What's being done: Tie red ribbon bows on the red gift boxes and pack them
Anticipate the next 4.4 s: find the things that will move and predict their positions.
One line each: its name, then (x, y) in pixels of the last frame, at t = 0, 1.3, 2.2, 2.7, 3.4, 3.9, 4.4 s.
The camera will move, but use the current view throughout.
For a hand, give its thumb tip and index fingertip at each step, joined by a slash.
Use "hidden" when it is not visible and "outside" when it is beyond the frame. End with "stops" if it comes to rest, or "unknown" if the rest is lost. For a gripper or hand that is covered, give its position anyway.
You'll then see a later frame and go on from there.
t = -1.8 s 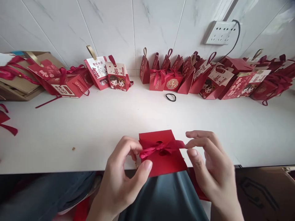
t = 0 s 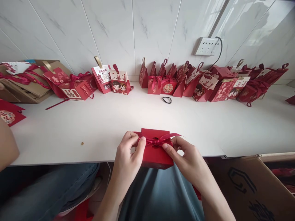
red gift box with gold rope handles: (156, 149) (154, 149) (137, 145) (134, 146) (141, 145) (148, 150) (150, 151)
red satin ribbon: (156, 141) (156, 143) (134, 137) (133, 136) (140, 141) (148, 144) (150, 146)
left hand: (145, 137)/(140, 151) (146, 140)/(145, 142) (125, 138)/(119, 123) (117, 140)/(117, 147) (137, 168)/(143, 168) (142, 142)/(146, 142) (147, 144)/(147, 144)
right hand: (165, 142)/(170, 152) (167, 150)/(169, 157) (161, 172)/(154, 176) (154, 151)/(154, 148) (160, 173)/(161, 184) (147, 167)/(156, 184) (139, 181)/(131, 201)

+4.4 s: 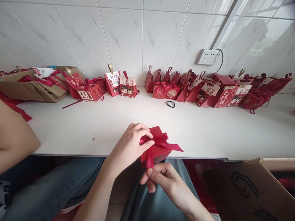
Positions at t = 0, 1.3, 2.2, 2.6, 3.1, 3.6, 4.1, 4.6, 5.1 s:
red satin ribbon: (155, 141) (156, 140) (156, 140) (157, 140) (152, 140) (154, 141) (148, 142) (149, 141) (153, 143)
left hand: (152, 140)/(153, 140) (154, 138)/(150, 141) (154, 137)/(151, 140) (155, 137)/(152, 141) (143, 134)/(137, 145) (141, 138)/(135, 151) (144, 137)/(138, 149) (143, 137)/(138, 149) (149, 140)/(154, 140)
right hand: (146, 167)/(138, 186) (173, 155)/(173, 172) (147, 162)/(132, 188) (173, 168)/(178, 178) (162, 129)/(169, 142) (167, 131)/(170, 143) (159, 146)/(149, 138) (157, 143)/(152, 146) (159, 146)/(155, 150)

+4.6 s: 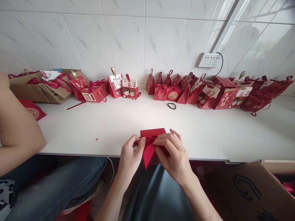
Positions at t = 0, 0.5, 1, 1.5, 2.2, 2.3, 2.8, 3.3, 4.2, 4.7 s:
red satin ribbon: (151, 142) (155, 143) (158, 141) (157, 140) (155, 139) (155, 139) (156, 140) (156, 140) (154, 142) (157, 140)
left hand: (145, 137)/(141, 149) (151, 140)/(156, 141) (154, 139)/(155, 141) (156, 145)/(157, 135) (131, 152)/(136, 131) (122, 140)/(127, 132) (147, 136)/(140, 148) (149, 146)/(145, 144) (154, 158)/(152, 171) (158, 163)/(158, 174)
right hand: (159, 143)/(154, 146) (161, 146)/(157, 150) (154, 162)/(150, 166) (157, 181)/(154, 185) (189, 139)/(186, 144) (195, 134)/(189, 141) (168, 134)/(173, 147) (164, 144)/(164, 139) (160, 147)/(155, 139) (173, 171)/(170, 180)

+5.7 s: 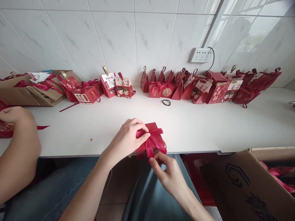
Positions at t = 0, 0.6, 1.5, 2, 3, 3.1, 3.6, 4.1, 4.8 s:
red gift box with gold rope handles: (151, 141) (150, 142) (148, 141) (149, 142) (148, 143) (149, 143) (148, 143) (150, 147) (149, 144)
left hand: (149, 133)/(148, 133) (148, 132)/(147, 135) (134, 129)/(125, 144) (134, 134)/(131, 148) (138, 152)/(135, 166) (137, 155)/(135, 169) (129, 151)/(127, 165) (125, 136)/(124, 147) (92, 123)/(89, 131)
right hand: (150, 157)/(154, 169) (148, 159)/(153, 171) (172, 132)/(179, 146) (159, 126)/(164, 139) (152, 155)/(155, 121) (151, 154)/(155, 120) (157, 142)/(164, 147) (165, 139)/(167, 137) (196, 119)/(197, 124)

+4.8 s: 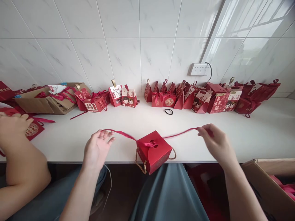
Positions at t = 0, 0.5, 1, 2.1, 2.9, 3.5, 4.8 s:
red gift box with gold rope handles: (153, 152) (154, 143) (155, 144) (155, 152) (157, 155) stops
red satin ribbon: (152, 144) (154, 135) (155, 137) (150, 145) (155, 143) (157, 139) (158, 142)
left hand: (103, 130)/(100, 137) (97, 127)/(93, 127) (147, 137)/(139, 145) (146, 148)/(146, 145) (150, 136)/(159, 142) (152, 138)/(155, 141) (156, 137)/(159, 146)
right hand: (198, 128)/(199, 133) (197, 123)/(199, 129) (166, 137)/(174, 148) (157, 138)/(154, 142) (157, 141)/(153, 143) (159, 138)/(164, 138) (161, 145)/(160, 146)

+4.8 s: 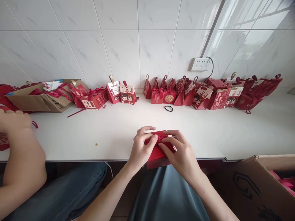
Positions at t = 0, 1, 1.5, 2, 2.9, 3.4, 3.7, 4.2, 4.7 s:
left hand: (156, 135)/(159, 144) (146, 141)/(148, 147) (149, 141)/(147, 150) (149, 141)/(147, 150) (151, 140)/(147, 151) (147, 139)/(139, 151) (147, 140)/(139, 150) (145, 140)/(137, 150) (142, 145)/(134, 133)
right hand: (162, 142)/(160, 144) (175, 142)/(174, 150) (165, 147)/(169, 149) (165, 140)/(165, 147) (167, 144)/(175, 155) (169, 137)/(175, 145) (170, 138)/(176, 146) (172, 138)/(178, 147) (180, 135)/(169, 136)

